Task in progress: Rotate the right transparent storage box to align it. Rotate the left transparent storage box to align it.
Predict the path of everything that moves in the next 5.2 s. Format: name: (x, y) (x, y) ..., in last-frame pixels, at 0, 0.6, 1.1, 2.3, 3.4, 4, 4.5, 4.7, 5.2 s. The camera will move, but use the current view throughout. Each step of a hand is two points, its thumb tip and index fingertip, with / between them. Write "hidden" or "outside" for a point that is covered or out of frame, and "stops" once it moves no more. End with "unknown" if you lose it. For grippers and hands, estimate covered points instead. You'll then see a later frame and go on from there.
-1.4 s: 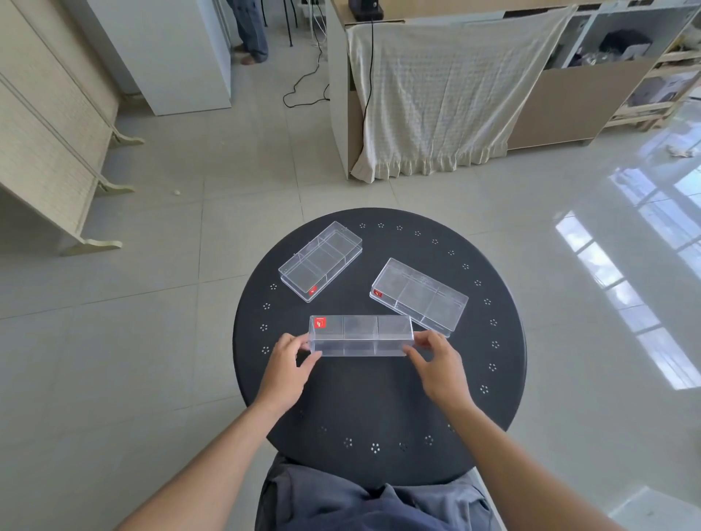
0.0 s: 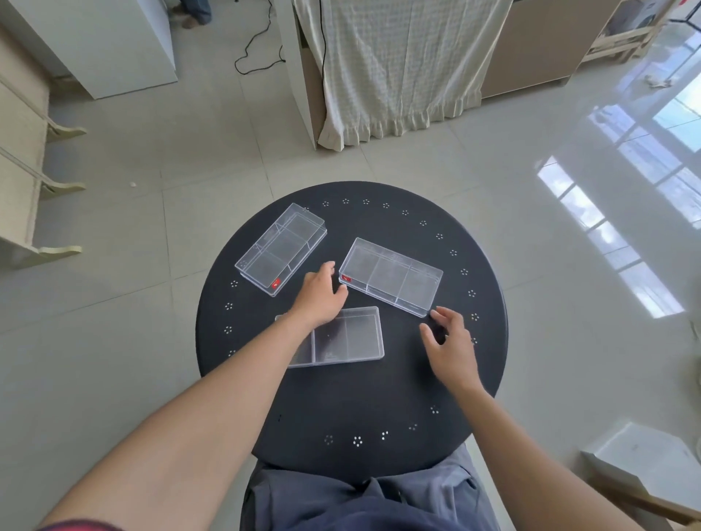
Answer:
transparent three-compartment storage box: (282, 249) (282, 249) (282, 249) (282, 249) (287, 256) (292, 262) (290, 259) (287, 247) (282, 227)
left hand: (343, 285)/(334, 263) (344, 273)/(340, 259) (353, 258)/(351, 264) (234, 290)/(241, 276) (249, 279)/(247, 269) (245, 279)/(254, 259) (265, 289)/(260, 268) (263, 276)/(255, 254) (260, 251)/(251, 232)
right hand: (424, 326)/(437, 310) (432, 308)/(441, 283) (433, 297)/(458, 269) (345, 240)/(349, 222) (332, 232)/(331, 219) (328, 247)/(328, 227) (322, 269)/(324, 253) (319, 258)/(319, 240) (312, 237)/(314, 218)

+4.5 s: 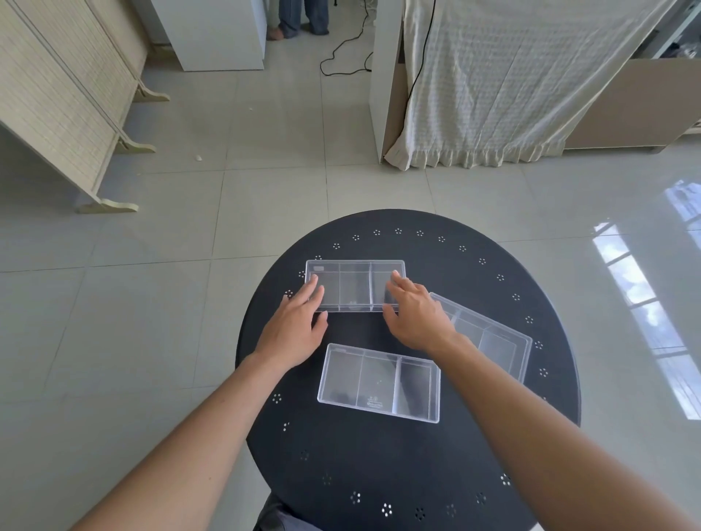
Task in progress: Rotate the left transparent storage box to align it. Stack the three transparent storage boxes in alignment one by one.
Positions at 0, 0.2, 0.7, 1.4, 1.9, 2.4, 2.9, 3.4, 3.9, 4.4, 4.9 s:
transparent three-compartment storage box: (473, 338) (473, 338) (473, 338) (473, 338) (469, 340) (423, 324) (363, 311) (352, 306) (354, 302) (354, 301) (354, 295)
transparent three-compartment storage box: (355, 285) (354, 270) (352, 248) stops
left hand: (324, 313)/(322, 287) (324, 297)/(319, 270) (327, 269)/(320, 245) (401, 331)/(405, 305) (442, 348)/(443, 315) (399, 340)/(400, 311) (338, 331)/(339, 304) (328, 329)/(327, 298) (331, 325)/(328, 295) (334, 326)/(325, 290) (358, 390)/(357, 349)
right hand: (387, 305)/(390, 286) (386, 291)/(388, 271) (382, 266)/(387, 245) (469, 319)/(477, 298) (499, 362)/(504, 345) (452, 351)/(456, 315) (393, 334)/(393, 298) (378, 329)/(379, 290) (381, 326)/(382, 287) (383, 324)/(387, 287) (411, 378)/(413, 345)

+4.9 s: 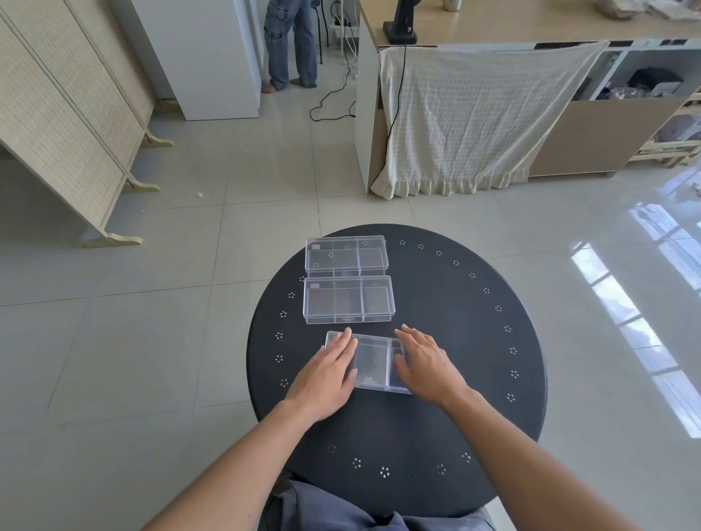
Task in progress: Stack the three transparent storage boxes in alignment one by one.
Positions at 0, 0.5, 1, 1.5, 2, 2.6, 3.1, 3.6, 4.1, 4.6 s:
transparent three-compartment storage box: (370, 361) (355, 368) (349, 361) (351, 351) (349, 340) (349, 330) (348, 330) (348, 330) (349, 332) (346, 336)
left hand: (355, 365)/(352, 332) (342, 386)/(334, 342) (334, 375)/(326, 336) (321, 364)/(327, 330) (331, 353)/(326, 321) (331, 344)/(324, 314) (332, 342)/(325, 312) (324, 301)/(304, 273) (330, 289)/(313, 262) (330, 290)/(314, 262)
right hand: (399, 354)/(400, 330) (371, 388)/(383, 338) (367, 377)/(377, 336) (368, 370)/(378, 334) (369, 357)/(377, 323) (368, 345)/(375, 312) (367, 346)/(376, 311) (367, 309)/(393, 277) (369, 281)/(386, 258) (370, 286)/(387, 264)

